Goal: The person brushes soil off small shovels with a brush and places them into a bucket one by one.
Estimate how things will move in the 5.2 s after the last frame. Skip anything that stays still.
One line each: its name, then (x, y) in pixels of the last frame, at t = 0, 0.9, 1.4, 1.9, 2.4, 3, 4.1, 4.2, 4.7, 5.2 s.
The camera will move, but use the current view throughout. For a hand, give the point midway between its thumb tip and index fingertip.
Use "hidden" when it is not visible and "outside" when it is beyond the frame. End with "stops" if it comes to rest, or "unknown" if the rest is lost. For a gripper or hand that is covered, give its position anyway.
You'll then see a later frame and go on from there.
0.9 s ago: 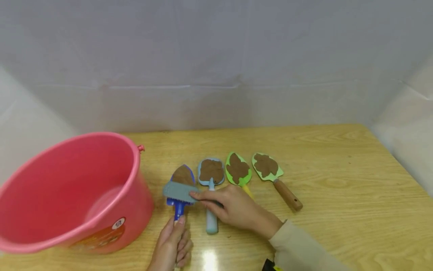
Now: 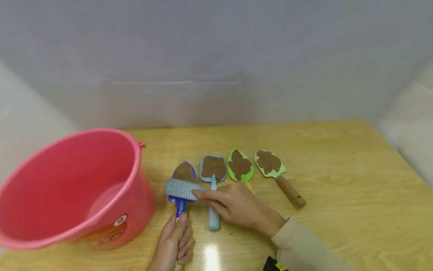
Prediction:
gray-blue scrub brush: (198, 193) (204, 178) (197, 192) (201, 182) (200, 183) (199, 186) (197, 193) (199, 190) (197, 184) (195, 192)
brown clump of clay soil: (184, 174) (183, 186) (183, 173) (182, 188) (183, 169) (185, 171) (183, 174) (183, 171) (183, 169) (183, 173)
right hand: (195, 195) (200, 184) (195, 195) (198, 186) (196, 187) (195, 190) (194, 197) (196, 194) (195, 191) (192, 191)

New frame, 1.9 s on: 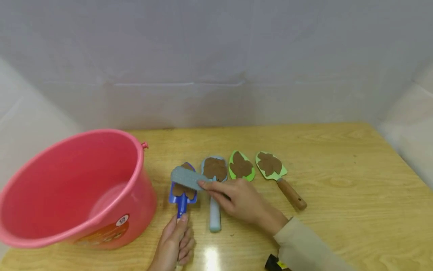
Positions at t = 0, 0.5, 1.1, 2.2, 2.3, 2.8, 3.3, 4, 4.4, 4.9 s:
gray-blue scrub brush: (202, 183) (202, 184) (201, 187) (199, 194) (200, 191) (198, 185) (197, 193) (198, 195) (205, 183) (200, 195)
brown clump of clay soil: (183, 189) (185, 170) (186, 172) (185, 175) (184, 172) (185, 170) (185, 174) (187, 177) (190, 170) (186, 177)
right hand: (199, 187) (197, 188) (196, 191) (195, 198) (197, 195) (196, 192) (194, 192) (197, 193) (202, 188) (197, 198)

